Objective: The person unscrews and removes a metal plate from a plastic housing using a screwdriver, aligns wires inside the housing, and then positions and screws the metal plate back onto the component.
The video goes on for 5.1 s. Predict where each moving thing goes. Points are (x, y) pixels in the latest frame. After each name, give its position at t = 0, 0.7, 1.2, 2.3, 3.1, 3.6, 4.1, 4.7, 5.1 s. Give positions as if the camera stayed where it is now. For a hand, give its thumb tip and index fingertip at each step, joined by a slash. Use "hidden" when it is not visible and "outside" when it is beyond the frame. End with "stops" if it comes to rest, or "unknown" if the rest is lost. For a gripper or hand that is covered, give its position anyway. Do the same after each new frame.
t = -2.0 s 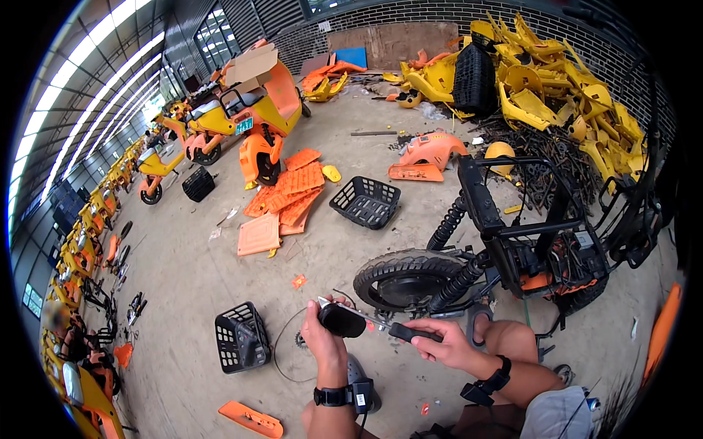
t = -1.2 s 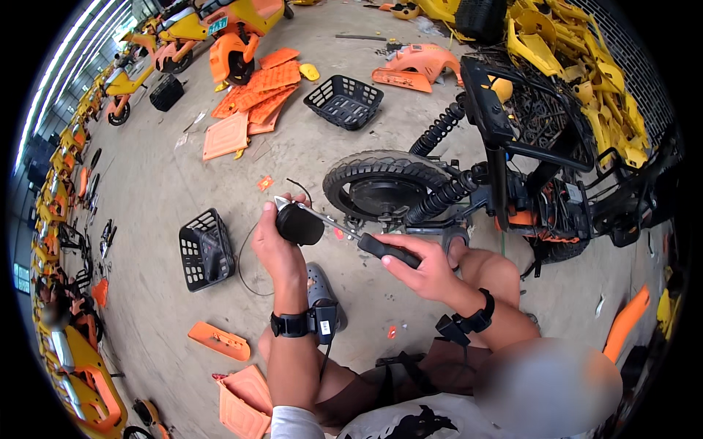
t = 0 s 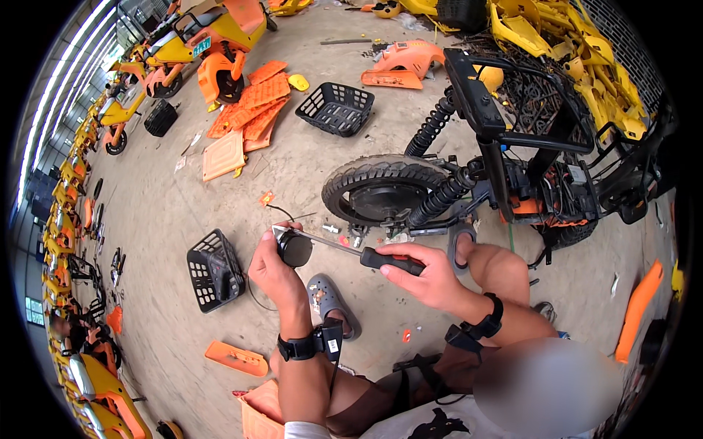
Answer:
black oval plastic housing with metal plate and wires: (293, 248) (304, 237) (306, 235) (301, 241) (301, 243) (315, 242) (345, 249) (363, 257) (362, 256)
screwdriver with black and red handle: (372, 258) (385, 234) (390, 225) (384, 227) (385, 232) (401, 213) (419, 272) (410, 273) (410, 274)
left hand: (265, 234)/(286, 224) (314, 236)/(297, 213) (316, 235)/(301, 214) (314, 235)/(298, 220) (315, 235)/(299, 222) (321, 235)/(305, 222) (358, 247)/(351, 229) (371, 259)/(374, 239) (370, 260)/(372, 241)
right hand: (387, 271)/(380, 252) (421, 222)/(411, 218) (430, 216)/(419, 206) (427, 229)/(417, 202) (421, 225)/(422, 196) (438, 208)/(435, 191) (397, 238)/(393, 235) (381, 247)/(378, 247) (381, 248)/(377, 247)

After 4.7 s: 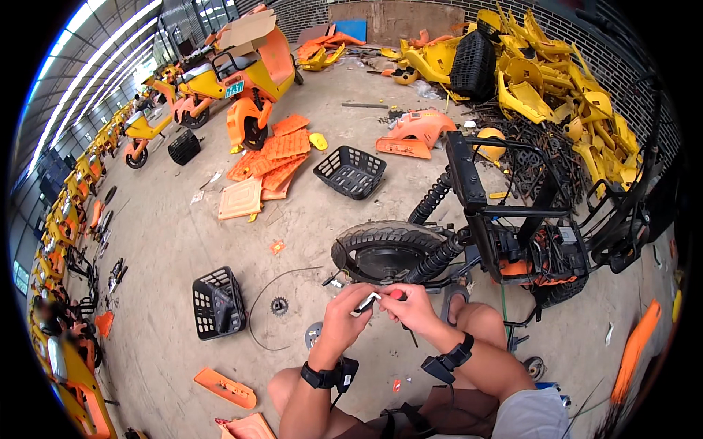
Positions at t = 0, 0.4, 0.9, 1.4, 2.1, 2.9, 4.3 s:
black oval plastic housing with metal plate and wires: (364, 304) (363, 304) (367, 304) (371, 300) (386, 299) (380, 303) (397, 290)
screwdriver with black and red handle: (403, 322) (403, 323) (411, 325) (414, 324) (423, 326) (416, 328) (421, 323)
left hand: (370, 306)/(374, 289) (370, 307)/(373, 291) (371, 310)/(376, 293) (377, 307)/(380, 291) (390, 305)/(393, 287) (381, 309)/(385, 289) (398, 300)/(395, 285)
right hand: (380, 298)/(377, 298) (379, 299)/(376, 298) (381, 300)/(377, 301) (385, 298)/(380, 298) (400, 299)/(396, 301) (393, 299)/(393, 306) (406, 290)/(404, 294)

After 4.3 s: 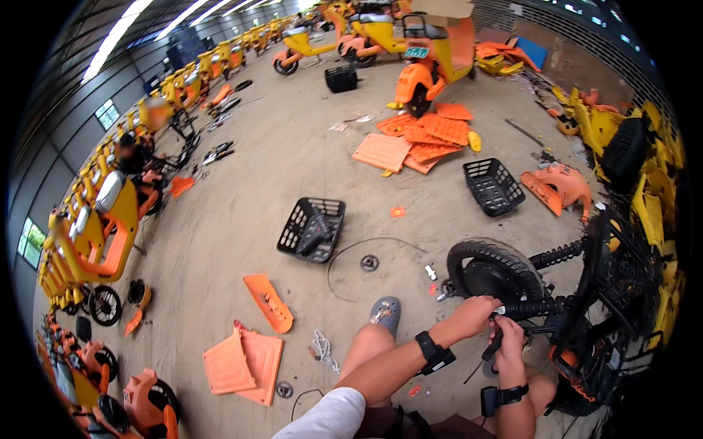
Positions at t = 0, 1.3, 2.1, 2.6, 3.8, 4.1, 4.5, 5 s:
black oval plastic housing with metal plate and wires: (494, 313) (476, 312) (457, 296) (449, 300) (455, 277) (449, 274) (438, 269) (438, 270)
screwdriver with black and red handle: (490, 351) (484, 347) (451, 384) hidden (514, 311) (492, 312) (482, 318) (476, 319)
left hand: (489, 321)/(495, 308) (478, 320)/(484, 305) (458, 304)/(458, 285) (455, 305)/(456, 288) (440, 240)/(450, 244) (428, 237)/(443, 249) (417, 240)/(430, 246) (417, 242)/(434, 249)
right hand: (498, 317)/(494, 319) (485, 316)/(481, 320) (461, 358)/(460, 361) (433, 370)/(433, 372) (547, 316)/(536, 312) (517, 323)/(503, 312) (491, 328)/(486, 316) (489, 326)/(478, 317)

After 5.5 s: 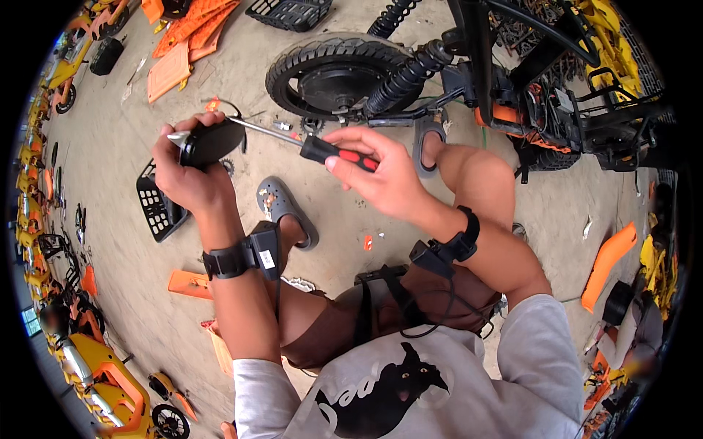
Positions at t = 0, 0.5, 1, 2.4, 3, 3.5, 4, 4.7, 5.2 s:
black oval plastic housing with metal plate and wires: (212, 144) (225, 142) (225, 142) (209, 151) (214, 151) (218, 146) (233, 147) (343, 144) (353, 143)
screwdriver with black and red handle: (316, 149) (326, 153) (327, 135) (312, 138) (320, 128) (333, 123) (381, 117) (380, 185) (377, 182)
left hand: (163, 136)/(190, 121) (180, 132)/(207, 127) (187, 140)/(183, 115) (174, 173)/(174, 140) (181, 169)/(179, 138) (193, 160)/(191, 134) (201, 157)/(207, 141) (327, 130)/(342, 132) (342, 136)/(357, 129)
right hand: (330, 166)/(327, 143) (340, 150)/(335, 145) (376, 116)/(355, 122) (359, 119)/(345, 107) (372, 109)/(358, 98) (381, 110)/(372, 96) (418, 82)/(407, 81) (363, 136)/(353, 138) (368, 131)/(356, 131)

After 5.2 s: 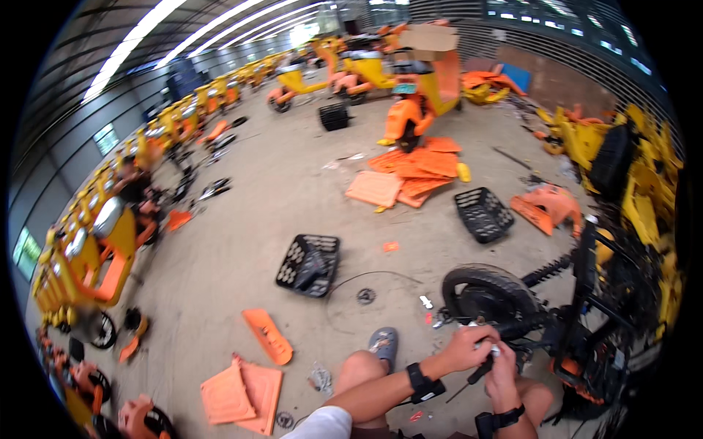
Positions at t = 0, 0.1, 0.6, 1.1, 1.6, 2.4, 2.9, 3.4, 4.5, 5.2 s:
black oval plastic housing with metal plate and wires: (489, 347) (487, 345) (483, 342) (483, 345) (478, 344) (469, 335) (471, 341) stops
left hand: (487, 340)/(495, 341) (489, 339)/(493, 340) (488, 336)/(492, 336) (484, 339)/(491, 340) (477, 335)/(483, 338) (465, 323)/(472, 321) (470, 325)/(477, 324) (474, 329)/(480, 332) (473, 333)/(479, 336) (471, 331)/(475, 335)
right hand: (491, 344)/(485, 341) (491, 344)/(484, 341) (491, 341)/(488, 338) (491, 342)/(485, 341) (484, 343)/(480, 341) (481, 341)/(476, 336) (478, 344)/(475, 341) (481, 343)/(475, 342) (479, 344)/(473, 342) (474, 345)/(468, 344)

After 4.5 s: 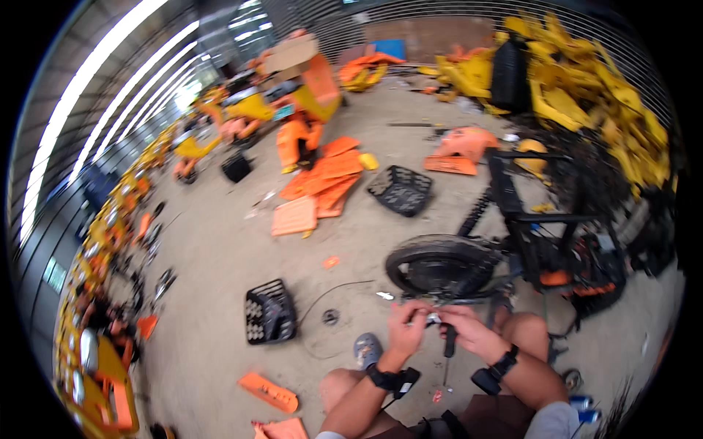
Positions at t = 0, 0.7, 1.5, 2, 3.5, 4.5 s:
black oval plastic housing with metal plate and wires: (428, 319) (422, 320) (423, 322) (427, 321) (404, 323) (383, 312)
screwdriver with black and red handle: (449, 348) (449, 348) (451, 344) (454, 344) (452, 393) (454, 347)
left hand: (421, 310)/(429, 309) (416, 309)/(422, 311) (418, 310)/(426, 310) (422, 311)/(430, 312) (409, 309)/(407, 315) (351, 285)/(368, 291)
right hand: (438, 314)/(432, 315) (433, 317)/(427, 319) (436, 318)/(430, 319) (440, 317)/(437, 320) (455, 361)/(455, 365) (450, 318)/(444, 305)

